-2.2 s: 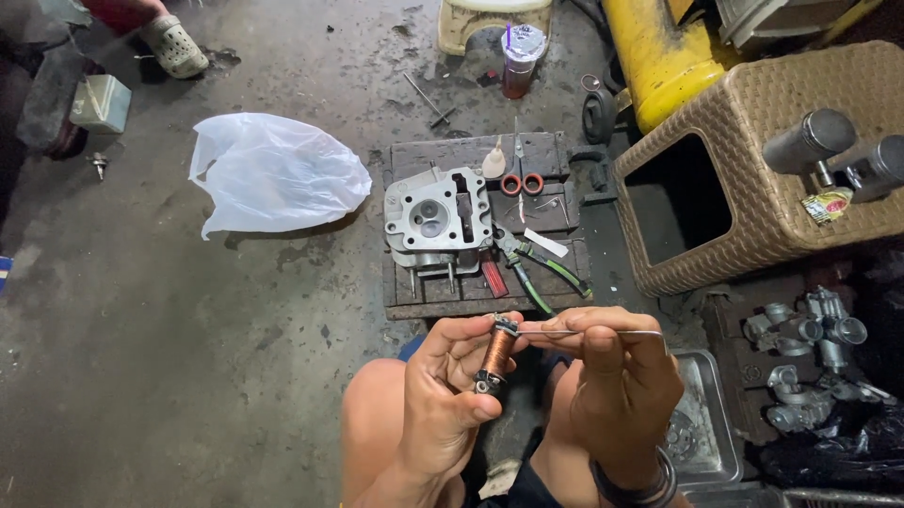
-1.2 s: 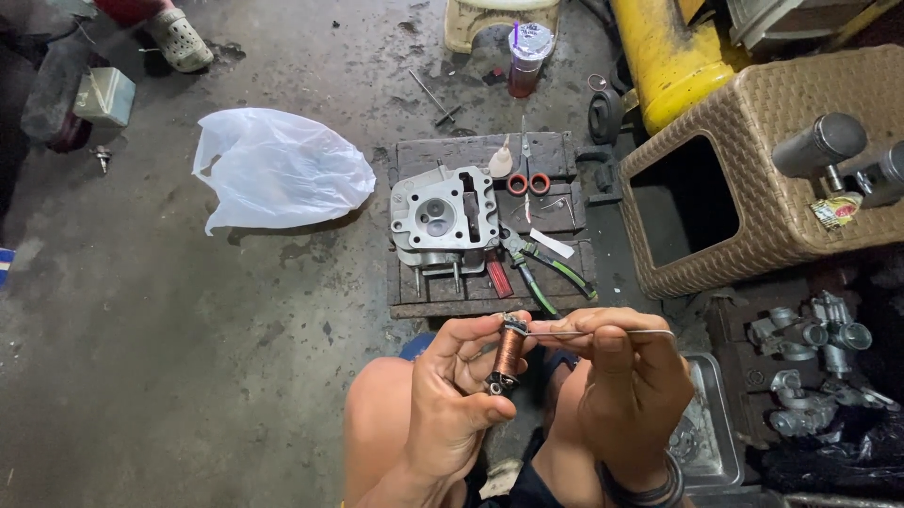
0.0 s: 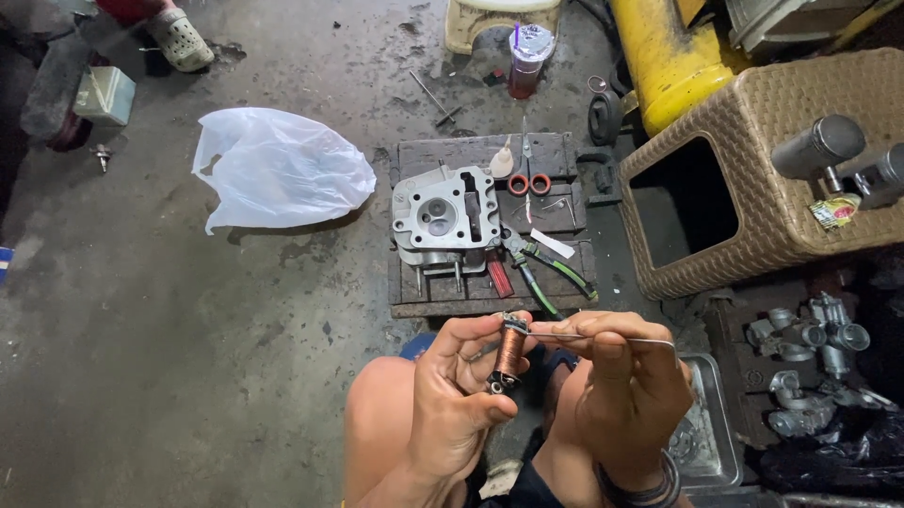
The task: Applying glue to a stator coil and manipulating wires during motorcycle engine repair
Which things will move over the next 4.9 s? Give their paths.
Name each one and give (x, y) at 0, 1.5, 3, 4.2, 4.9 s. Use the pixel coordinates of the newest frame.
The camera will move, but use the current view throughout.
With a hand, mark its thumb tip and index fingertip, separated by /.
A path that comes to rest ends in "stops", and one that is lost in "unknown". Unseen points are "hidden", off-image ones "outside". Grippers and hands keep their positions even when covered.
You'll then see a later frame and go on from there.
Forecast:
right hand: (611, 337)/(597, 333) (575, 341)/(582, 330) stops

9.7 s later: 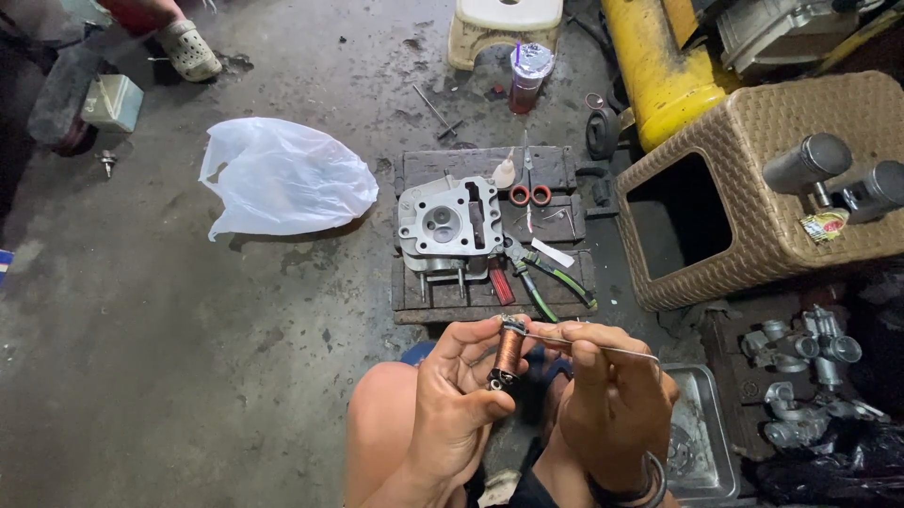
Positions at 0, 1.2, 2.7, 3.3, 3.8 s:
copper stator coil: (507, 353) (507, 359) (518, 381) (513, 375) (498, 371)
thin bent metal rod: (593, 346) (610, 356) (545, 391) (580, 363) (564, 413)
left hand: (519, 411)/(497, 328) (513, 415)/(496, 330) (535, 448)/(502, 347) (526, 441)/(500, 341) (504, 433)/(491, 337)
right hand: (578, 343)/(578, 337) (599, 356)/(594, 347) (539, 360)/(545, 350) (542, 357)/(551, 337) (537, 364)/(540, 354)

